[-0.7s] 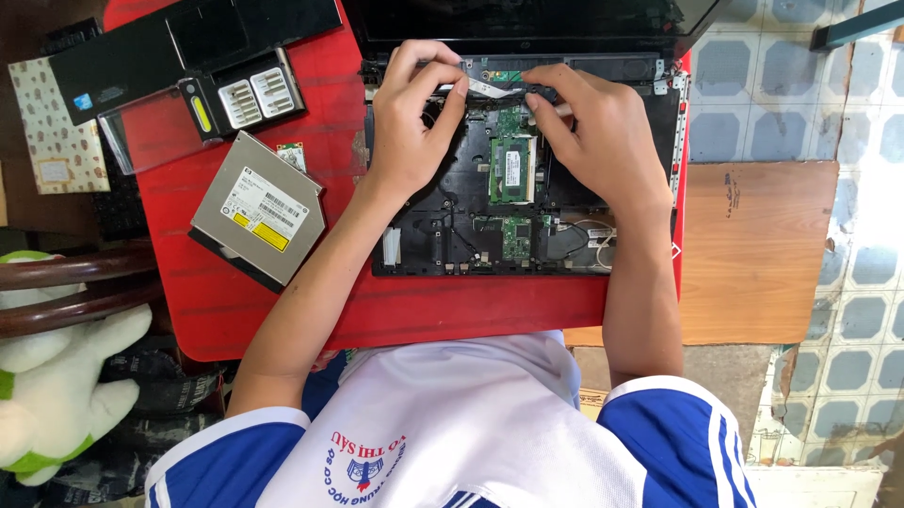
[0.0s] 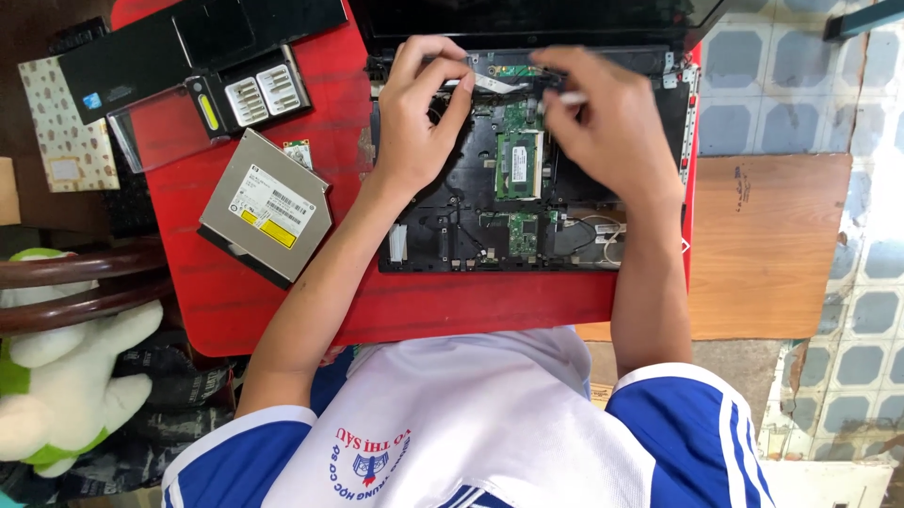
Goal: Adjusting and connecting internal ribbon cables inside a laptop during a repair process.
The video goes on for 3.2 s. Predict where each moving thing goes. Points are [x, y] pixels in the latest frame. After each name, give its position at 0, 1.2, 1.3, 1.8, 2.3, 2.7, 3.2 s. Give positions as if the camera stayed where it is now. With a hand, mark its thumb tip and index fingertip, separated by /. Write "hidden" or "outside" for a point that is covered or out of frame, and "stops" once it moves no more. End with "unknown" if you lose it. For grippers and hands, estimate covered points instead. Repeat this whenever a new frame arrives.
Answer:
right hand: [551, 97]/[532, 63] [557, 71]/[554, 41] [557, 73]/[555, 42] [554, 67]/[557, 47] [560, 83]/[553, 34] [553, 67]/[546, 47] [555, 74]/[548, 37]

